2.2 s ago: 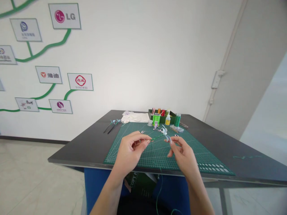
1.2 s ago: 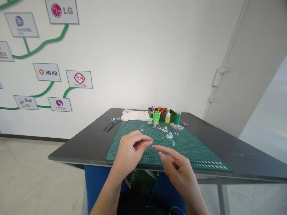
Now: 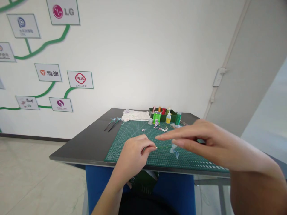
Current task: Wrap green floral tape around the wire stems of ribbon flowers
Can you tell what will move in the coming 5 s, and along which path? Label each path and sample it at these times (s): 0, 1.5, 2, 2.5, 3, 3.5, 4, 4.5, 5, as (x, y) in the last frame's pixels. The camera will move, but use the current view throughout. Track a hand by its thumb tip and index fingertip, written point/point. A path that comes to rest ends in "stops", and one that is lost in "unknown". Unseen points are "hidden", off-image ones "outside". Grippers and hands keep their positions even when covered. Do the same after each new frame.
light blue ribbon flower with green wire stem: (170, 148) (163, 134) (171, 143) (161, 133) (161, 131) (164, 132) (167, 136) (168, 138) (169, 141)
thin green floral tape strand: hidden (156, 161) (164, 172) (171, 183) (177, 188) (161, 152) hidden hidden hidden
left hand: (153, 146)/(157, 153) (148, 137)/(151, 142) (154, 142)/(158, 147) (145, 137)/(148, 142) (148, 137)/(152, 139) (150, 138)/(155, 141) (151, 140)/(157, 143) (152, 141)/(156, 145) (153, 143)/(155, 148)
right hand: (171, 141)/(158, 142) (173, 174)/(164, 175) (156, 118)/(147, 120) (156, 144)/(149, 147) (167, 147)/(158, 144) (164, 148)/(161, 141) (158, 151)/(153, 143) (161, 158)/(151, 152) (162, 158)/(152, 156)

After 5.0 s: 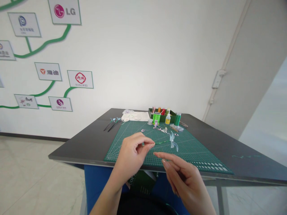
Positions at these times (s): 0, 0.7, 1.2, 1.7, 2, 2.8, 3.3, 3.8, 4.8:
light blue ribbon flower with green wire stem: (169, 141) (173, 149) (172, 145) (162, 135) (162, 134) (170, 145) (168, 139) (165, 133) (168, 137)
thin green floral tape strand: hidden hidden (177, 185) (174, 192) (155, 163) (164, 177) (171, 188) (170, 192) (167, 201)
left hand: (153, 143)/(155, 148) (155, 148)/(158, 154) (154, 144)/(157, 150) (145, 137)/(149, 143) (145, 137)/(149, 142) (153, 143)/(157, 149) (150, 139)/(153, 146) (151, 138)/(155, 141) (153, 141)/(156, 145)
right hand: (162, 158)/(152, 156) (167, 121)/(154, 117) (155, 125)/(149, 124) (156, 165)/(149, 163) (166, 182)/(158, 179) (165, 124)/(151, 124) (158, 144)/(148, 143) (167, 160)/(155, 157) (158, 146)/(152, 148)

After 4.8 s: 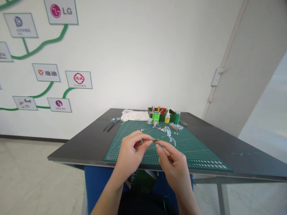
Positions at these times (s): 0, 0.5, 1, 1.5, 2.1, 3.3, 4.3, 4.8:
light blue ribbon flower with green wire stem: (166, 136) (167, 135) (167, 137) (167, 137) (174, 138) (160, 131) stops
thin green floral tape strand: (165, 200) (165, 200) hidden hidden hidden (153, 158) (177, 185) (171, 183)
left hand: (151, 140)/(154, 144) (152, 141)/(155, 145) (151, 140)/(153, 144) (149, 138)/(153, 144) (152, 143)/(156, 149) (143, 133)/(147, 138) (142, 135)/(147, 141) (145, 136)/(150, 139)
right hand: (156, 145)/(150, 147) (160, 147)/(153, 146) (159, 152)/(149, 146) (159, 161)/(146, 155) (171, 150)/(152, 152) (168, 157)/(158, 148) (151, 132)/(146, 135) (159, 155)/(153, 160)

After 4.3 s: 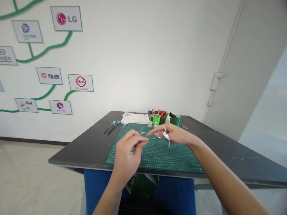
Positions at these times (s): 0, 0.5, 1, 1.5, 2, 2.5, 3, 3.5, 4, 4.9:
light blue ribbon flower with green wire stem: (163, 137) (163, 136) (163, 136) (163, 136) (165, 138) (171, 147) (170, 146) (163, 137) stops
thin green floral tape strand: (178, 189) (173, 187) (167, 185) (167, 209) (172, 202) (175, 196) (179, 191) (184, 194) (177, 193) (166, 192)
left hand: (144, 139)/(149, 144) (147, 140)/(152, 142) (147, 140)/(152, 143) (147, 140)/(152, 144) (148, 141)/(152, 146) (152, 146)/(157, 151) (151, 144)/(156, 149) (145, 138)/(149, 142) (148, 142)/(154, 146) (145, 139)/(150, 144)
right hand: (152, 136)/(147, 139) (161, 159)/(155, 164) (164, 144)/(167, 143) (157, 157)/(148, 153) (161, 169)/(152, 162) (169, 136)/(157, 139) (154, 133)/(150, 136) (156, 168)/(150, 175) (168, 147)/(154, 148) (156, 144)/(149, 145)

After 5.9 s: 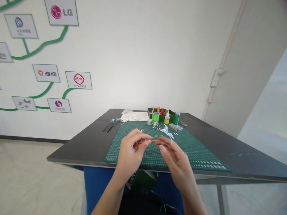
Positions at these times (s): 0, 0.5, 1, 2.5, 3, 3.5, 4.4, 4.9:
light blue ribbon flower with green wire stem: (164, 134) (163, 134) (165, 138) (160, 133) (165, 138) (170, 144) (164, 135) (163, 134)
thin green floral tape strand: (161, 199) (161, 205) (166, 206) (171, 199) hidden hidden (171, 203) hidden
left hand: (148, 140)/(153, 141) (147, 139)/(152, 141) (148, 141)/(152, 145) (142, 136)/(146, 140) (147, 138)/(151, 142) (150, 142)/(156, 146) (149, 139)/(153, 142) (147, 138)/(152, 141)
right hand: (160, 146)/(157, 140) (157, 151)/(148, 151) (162, 154)/(151, 156) (153, 158)/(145, 160) (168, 169)/(153, 170) (163, 127)/(150, 127) (163, 151)/(153, 149) (163, 142)/(159, 138)

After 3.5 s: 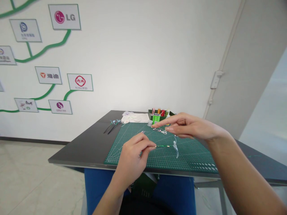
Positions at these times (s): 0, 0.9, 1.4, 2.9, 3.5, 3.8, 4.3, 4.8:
light blue ribbon flower with green wire stem: (172, 146) (166, 137) (164, 136) (168, 139) (173, 146) (168, 141) (165, 138) (171, 146)
left hand: (152, 144)/(157, 148) (150, 141)/(154, 144) (148, 140)/(153, 143) (150, 141)/(154, 146) (154, 145)/(159, 150) (148, 141)/(153, 146) (148, 140)/(153, 144) (151, 144)/(157, 150)
right hand: (165, 129)/(152, 129) (164, 153)/(154, 151) (164, 144)/(160, 140) (166, 162)/(151, 162) (160, 119)/(151, 118) (158, 148)/(151, 148) (173, 178)/(162, 183) (170, 133)/(158, 131)

